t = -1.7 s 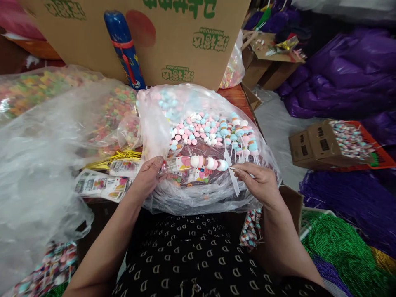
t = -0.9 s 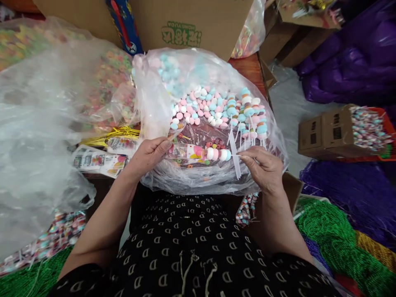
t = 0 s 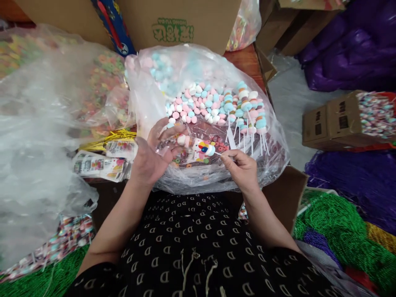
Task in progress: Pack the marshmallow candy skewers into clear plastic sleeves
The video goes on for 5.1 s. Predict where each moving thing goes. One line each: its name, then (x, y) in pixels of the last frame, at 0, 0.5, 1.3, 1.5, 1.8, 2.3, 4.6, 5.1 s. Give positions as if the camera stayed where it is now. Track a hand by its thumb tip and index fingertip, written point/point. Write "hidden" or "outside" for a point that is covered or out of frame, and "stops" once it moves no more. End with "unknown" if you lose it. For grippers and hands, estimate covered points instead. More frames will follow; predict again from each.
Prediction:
pink, white and blue marshmallow skewer: (197, 146) (184, 148) (176, 139) (177, 139) (181, 138) (176, 144) (196, 130) (181, 128)
clear printed plastic sleeve: (189, 145) (179, 144) (173, 136) (174, 135) (175, 130) (173, 141) (196, 129) (180, 124)
left hand: (142, 132)/(171, 124) (176, 126)/(180, 131) (170, 125)/(176, 124) (186, 134)/(186, 136) (164, 132)/(175, 127) (167, 125)/(175, 135) (191, 148)/(190, 145) (187, 143)/(187, 141)
right hand: (220, 156)/(220, 158) (205, 162)/(201, 162) (199, 163)/(194, 163) (196, 162)/(193, 164) (202, 161)/(195, 164) (195, 162)/(191, 170) (194, 152)/(193, 159) (185, 161)/(185, 169)

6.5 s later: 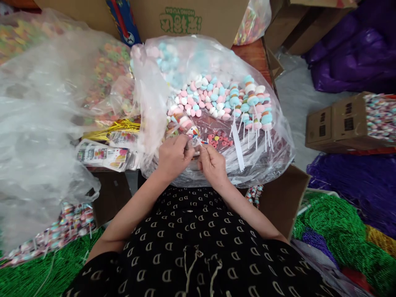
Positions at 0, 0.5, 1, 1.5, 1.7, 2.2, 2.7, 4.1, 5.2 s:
pink, white and blue marshmallow skewer: (185, 125) (187, 123) (184, 118) (187, 117) (177, 121) (161, 115) (167, 123) (63, 130) (114, 116)
clear printed plastic sleeve: (184, 125) (186, 121) (183, 117) (186, 116) (175, 120) (160, 113) (168, 122) (60, 127) (114, 114)
gold twist tie: hidden hidden hidden hidden hidden hidden hidden (131, 107) (128, 136)
left hand: (187, 143)/(190, 146) (183, 125)/(189, 121) (194, 135)/(193, 143) (184, 131)/(188, 135) (184, 124)/(190, 120) (176, 131)/(175, 148) (164, 142)/(170, 146) (77, 134)/(90, 147) (117, 128)/(128, 146)
right hand: (198, 146)/(194, 155) (203, 147)/(195, 156) (202, 146)/(196, 150) (200, 149)/(192, 137) (197, 152)/(188, 141) (192, 147)/(187, 151) (147, 129)/(154, 130) (132, 116)/(134, 121) (126, 134)/(134, 139)

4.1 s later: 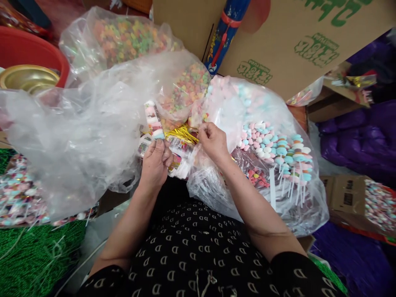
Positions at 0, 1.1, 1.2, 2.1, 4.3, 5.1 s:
pink, white and blue marshmallow skewer: (155, 125) (208, 133) (215, 139) (255, 146) (308, 168) (288, 185)
clear printed plastic sleeve: (154, 122) (209, 131) (216, 136) (256, 144) (310, 166) (286, 187)
gold twist tie: (203, 123) (204, 151) (211, 156) (241, 162) (308, 179) (289, 190)
left hand: (163, 132)/(165, 147) (207, 144)/(202, 160) (214, 146)/(211, 163) (263, 169)/(233, 175) (325, 174)/(285, 172) (269, 182)/(265, 177)
right hand: (199, 130)/(199, 134) (207, 150)/(205, 155) (211, 151)/(211, 157) (243, 159)/(236, 168) (303, 186)/(315, 195) (306, 198)/(299, 200)

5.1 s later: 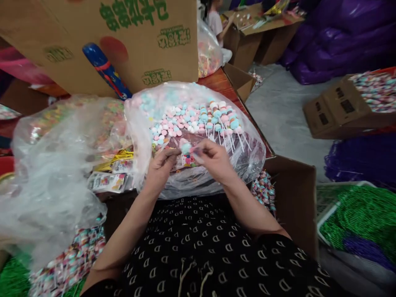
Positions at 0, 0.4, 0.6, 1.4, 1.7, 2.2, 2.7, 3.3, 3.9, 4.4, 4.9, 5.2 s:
pink, white and blue marshmallow skewer: (186, 149) (280, 184) hidden hidden hidden hidden hidden hidden hidden hidden hidden hidden
clear printed plastic sleeve: (186, 151) (279, 185) hidden hidden hidden hidden hidden hidden hidden hidden hidden hidden
gold twist tie: (189, 152) (295, 178) hidden hidden hidden hidden hidden hidden hidden hidden hidden hidden
clear printed plastic sleeve: hidden (177, 162) (177, 162) (177, 162) (176, 160) (173, 156) (171, 150) (173, 154) (174, 153) (165, 144) (160, 145) (163, 148)
blue and white marshmallow skewer: hidden hidden hidden hidden hidden hidden hidden hidden hidden (212, 119) (199, 128) (197, 145)
left hand: (175, 155)/(176, 152) (157, 152)/(161, 149) (163, 156)/(166, 153) (170, 160)/(171, 155) (169, 158)/(169, 156) (162, 151)/(163, 155) (155, 150)/(158, 155) (164, 156)/(162, 167) (165, 151)/(165, 163) (156, 143)/(156, 158) (149, 143)/(153, 159) (153, 144)/(155, 160)
right hand: (191, 152)/(196, 155) (287, 176)/(296, 185) (277, 177)/(280, 179) (184, 160)/(181, 153) (181, 153)/(181, 156) (179, 144)/(191, 158) (186, 160)/(187, 169) (175, 148)/(185, 157) (177, 143)/(190, 157) (221, 123)/(224, 124) (220, 137)/(219, 138) (219, 145)/(219, 146)

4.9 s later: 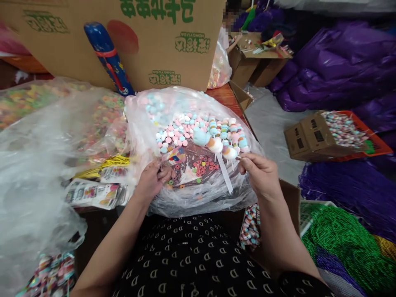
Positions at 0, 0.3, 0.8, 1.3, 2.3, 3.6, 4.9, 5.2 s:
clear printed plastic sleeve: (172, 158) (175, 162) (187, 170) (184, 169) (168, 156) (167, 156) (170, 166) (169, 164)
blue and white marshmallow skewer: (215, 144) (211, 162) (206, 170) (202, 171) (188, 165) (178, 163) (172, 168) (169, 162)
left hand: (162, 155)/(160, 172) (166, 157)/(161, 173) (174, 166)/(168, 178) (178, 166)/(171, 174) (140, 138)/(161, 130) (161, 141)/(168, 147) (164, 148)/(166, 156) (177, 155)/(177, 162)
right hand: (239, 158)/(235, 157) (239, 167)/(236, 166) (233, 174)/(231, 172) (229, 178)/(226, 180) (209, 183)/(206, 184) (200, 181)/(196, 181) (193, 184)/(189, 182) (192, 181)/(187, 179)

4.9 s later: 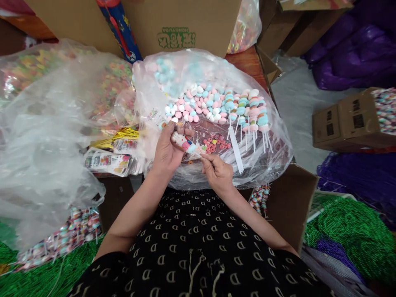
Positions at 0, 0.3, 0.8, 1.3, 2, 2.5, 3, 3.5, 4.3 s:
clear printed plastic sleeve: (179, 139) (179, 136) (177, 137) (175, 138) (174, 134) (181, 120) (179, 124) (177, 125) (184, 130)
blue and white marshmallow skewer: (182, 142) (178, 135) (180, 140) (176, 140) (176, 136) (183, 123) (179, 124) (177, 125) (184, 133)
left hand: (173, 118)/(175, 128) (188, 126)/(187, 134) (178, 117)/(177, 131) (171, 111)/(176, 114) (191, 125)/(190, 133) (196, 140)/(196, 145) (199, 147)/(199, 147) (197, 132)/(189, 144) (190, 156)/(185, 167)
right hand: (202, 160)/(198, 158) (201, 156)/(197, 155) (204, 158)/(199, 155) (199, 154)/(195, 164) (198, 154)/(195, 155) (203, 152)/(199, 148) (201, 153)/(194, 141) (197, 156)/(194, 150) (175, 138)/(172, 136)

